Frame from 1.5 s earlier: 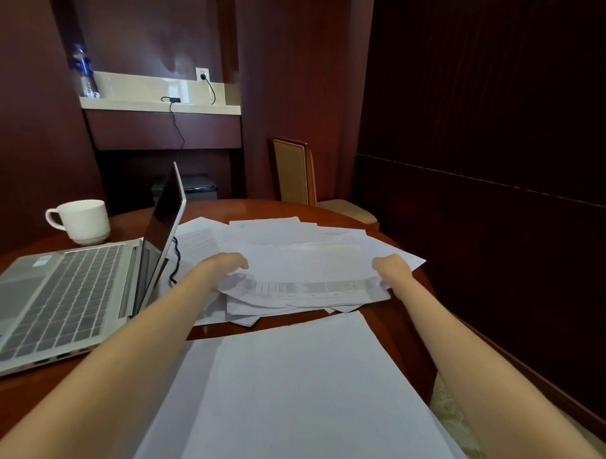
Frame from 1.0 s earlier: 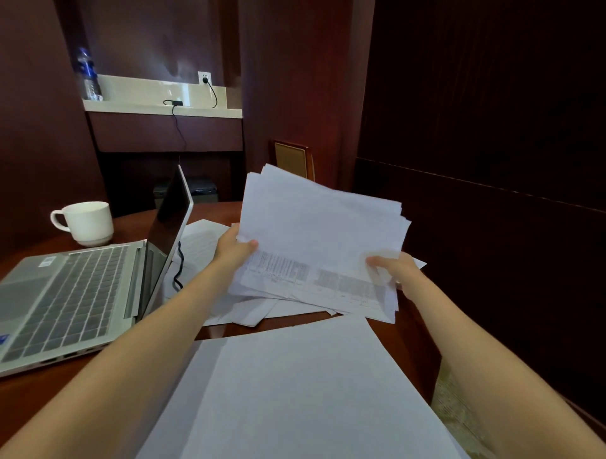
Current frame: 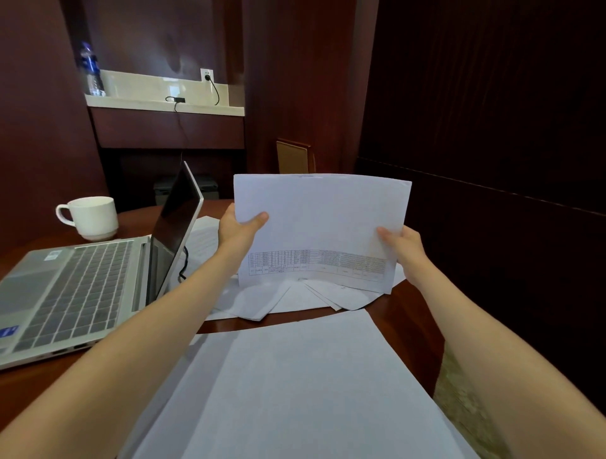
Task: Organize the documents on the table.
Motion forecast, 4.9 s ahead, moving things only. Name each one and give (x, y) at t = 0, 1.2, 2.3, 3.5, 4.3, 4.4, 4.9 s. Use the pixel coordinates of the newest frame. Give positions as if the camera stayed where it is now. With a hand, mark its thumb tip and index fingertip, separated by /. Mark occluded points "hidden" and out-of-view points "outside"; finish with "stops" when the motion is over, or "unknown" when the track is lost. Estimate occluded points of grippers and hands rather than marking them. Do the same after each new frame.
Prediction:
sheaf of papers with printed table: (320, 230) (290, 356) (296, 401) stops
sheaf of blank white papers: hidden hidden (330, 256) (325, 247) (341, 262) (342, 262) (355, 258)
left hand: (264, 211)/(249, 202) (283, 257)/(274, 261) (251, 280)/(250, 273) (285, 283)/(261, 263) (288, 257)/(273, 260) (291, 256)/(274, 260) (316, 256)/(310, 263)
right hand: (379, 227)/(378, 224) (348, 266)/(337, 267) (334, 274)/(331, 271) (350, 266)/(347, 263) (324, 289)/(342, 280) (317, 303)/(335, 300) (334, 285)/(337, 278)

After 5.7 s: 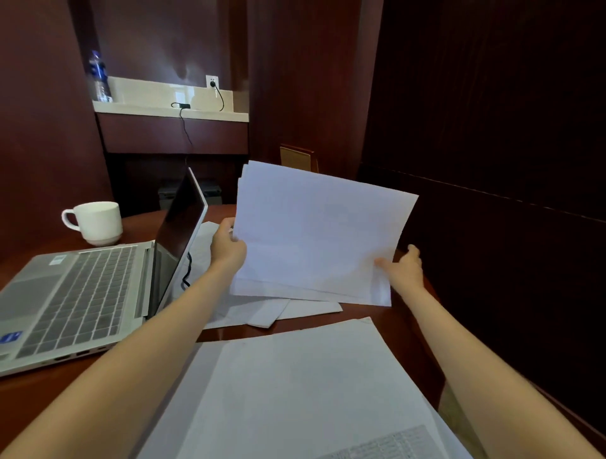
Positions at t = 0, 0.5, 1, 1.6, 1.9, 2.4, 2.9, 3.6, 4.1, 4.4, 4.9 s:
sheaf of blank white papers: (320, 235) (321, 245) (318, 241) (326, 236) (316, 265) (297, 377) (298, 445) (291, 416) stops
sheaf of blank white papers: (270, 310) (270, 310) (270, 310) (270, 310) (270, 310) (270, 310) (270, 310) (260, 275) (276, 272) (295, 262) (306, 287)
left hand: (235, 243)/(242, 223) (255, 222)/(238, 208) (261, 222)/(251, 214) (248, 211)/(223, 180) (295, 226)/(289, 193) (280, 289)/(276, 305) (279, 343)/(284, 343) (279, 318)/(269, 297) (245, 269)/(251, 262) (253, 269)/(276, 251) (253, 303)/(276, 303)
right hand: (376, 257)/(405, 246) (393, 233)/(393, 240) (378, 239)/(377, 235) (385, 238)/(385, 232) (372, 256)/(370, 256) (361, 317)/(348, 316) (348, 323)/(347, 331) (321, 283)/(331, 280) (337, 282)/(340, 280) (357, 284)/(355, 291) (371, 253)/(361, 272)

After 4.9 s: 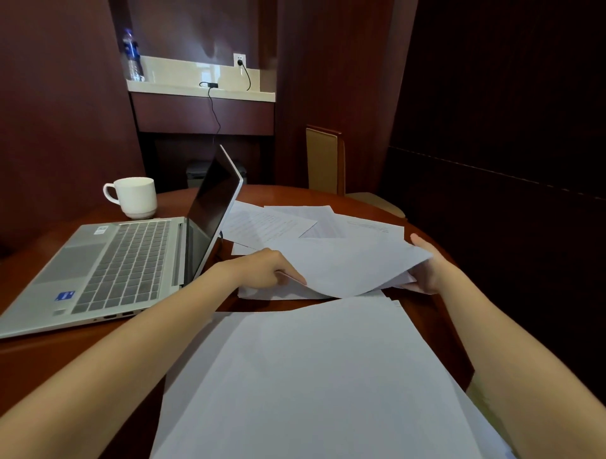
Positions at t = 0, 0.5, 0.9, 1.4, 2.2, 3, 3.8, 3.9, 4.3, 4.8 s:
sheaf of blank white papers: (336, 265) (346, 253) (373, 245) (370, 203) (362, 208) (333, 336) (321, 369) stops
sheaf of papers with printed text: (284, 223) (284, 223) (284, 223) (284, 223) (284, 223) (284, 223) (284, 223) (284, 223) (284, 223) (302, 200)
left hand: (282, 279)/(303, 280) (290, 257)/(265, 249) (308, 248)/(306, 247) (298, 206)/(285, 192) (300, 192)/(269, 162) (311, 257)/(316, 264) (290, 263)/(281, 253) (286, 266)/(276, 248) (290, 254)/(272, 237) (258, 246)/(264, 236)
right hand: (402, 236)/(391, 255) (411, 252)/(425, 252) (441, 253)/(451, 254) (429, 231)/(434, 222) (418, 205)/(418, 206) (394, 288)/(381, 281) (363, 260)/(360, 260) (359, 258)/(357, 255) (359, 245)/(363, 239) (351, 246)/(352, 247)

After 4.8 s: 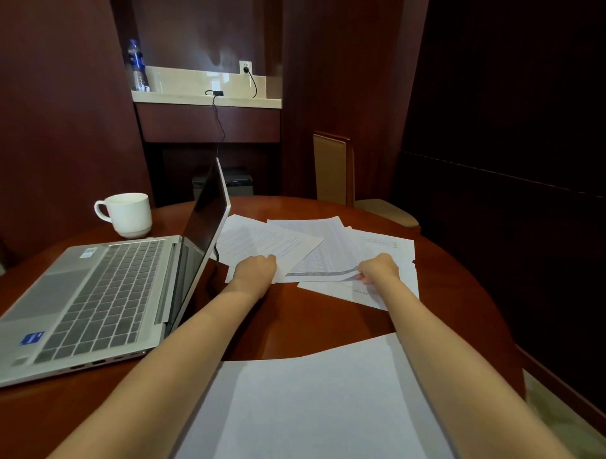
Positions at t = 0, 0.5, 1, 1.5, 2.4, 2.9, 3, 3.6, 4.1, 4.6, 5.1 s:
sheaf of papers with printed text: (294, 249) (312, 261) (326, 270) (338, 278) (372, 273) (376, 281) (380, 287) (372, 280) (359, 265) (354, 271) (349, 278)
left hand: (256, 270)/(264, 259) (310, 290)/(290, 269) (282, 277)/(298, 276) (310, 286)/(336, 275) (327, 273)/(355, 254) (326, 263)/(347, 245) (334, 263)/(350, 248) (341, 273)/(344, 269) (315, 250)/(334, 237) (291, 259)/(304, 263) (284, 279)/(300, 276)
right hand: (361, 269)/(363, 271) (391, 273)/(388, 269) (433, 277)/(429, 280) (405, 283)/(400, 277) (440, 283)/(430, 278) (425, 295)/(430, 303) (413, 298)/(416, 301) (388, 270)/(384, 272) (382, 301)/(373, 287) (393, 312)/(409, 288) (419, 299)/(445, 269)

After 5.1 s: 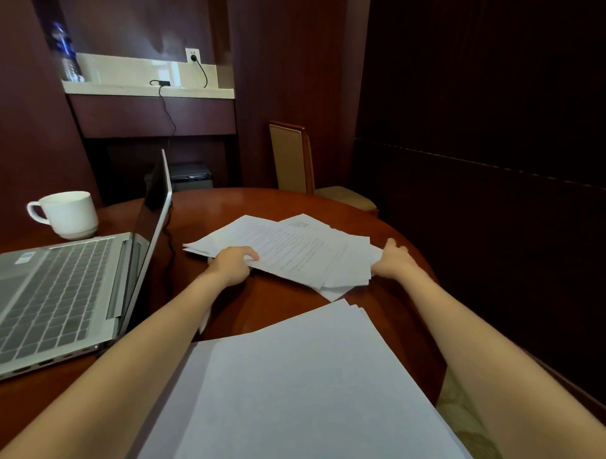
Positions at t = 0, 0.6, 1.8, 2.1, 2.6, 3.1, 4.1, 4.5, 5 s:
sheaf of papers with printed text: (294, 253) (286, 246) (305, 249) (314, 231) (313, 223) (305, 223) (296, 211) (297, 231) (310, 208)
left hand: (242, 265)/(258, 261) (256, 260)/(266, 255) (242, 239)/(202, 228) (236, 210)/(238, 205) (242, 221)/(246, 218) (242, 210)/(236, 202) (227, 208)/(226, 199) (233, 223)/(230, 213) (241, 201)/(234, 187)
right hand: (367, 270)/(389, 241) (361, 243)/(360, 254) (362, 251)/(364, 241) (375, 235)/(380, 223) (369, 219)/(373, 217) (371, 203)/(375, 198) (360, 218)/(368, 205) (353, 227)/(360, 216) (378, 200)/(376, 193)

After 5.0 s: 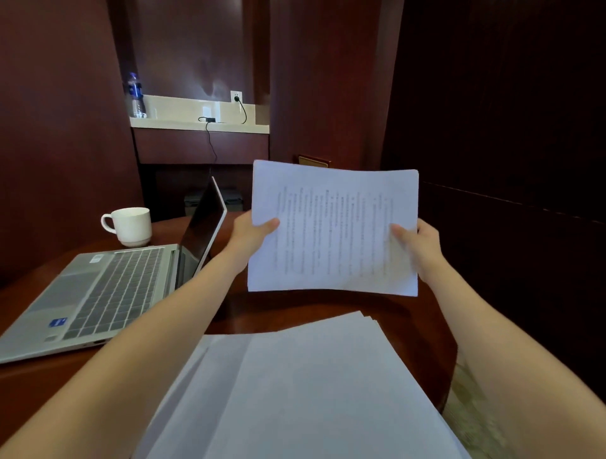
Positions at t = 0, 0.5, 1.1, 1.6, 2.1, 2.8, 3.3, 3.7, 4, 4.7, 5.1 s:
sheaf of papers with printed text: (333, 230) (329, 305) (296, 387) (300, 390) (297, 388) (311, 359) (313, 294) (282, 309) (273, 300) (273, 263) (315, 238)
thick stack of white papers: hidden outside outside outside outside outside (307, 367) (265, 361) (250, 352) (257, 283) (301, 254)
left hand: (276, 220)/(271, 209) (267, 283)/(251, 278) (213, 380)/(182, 347) (219, 396)/(188, 350) (198, 379)/(173, 338) (226, 361)/(173, 331) (214, 291)/(206, 258) (199, 289)/(179, 250) (198, 272)/(180, 240) (193, 251)/(184, 244) (231, 270)/(223, 249)
right hand: (393, 226)/(391, 221) (398, 294)/(393, 291) (368, 361)/(379, 339) (364, 358)/(381, 324) (363, 356)/(371, 325) (388, 337)/(388, 323) (409, 273)/(414, 247) (364, 276)/(366, 253) (357, 259)/(361, 240) (376, 275)/(372, 266) (355, 247)/(364, 228)

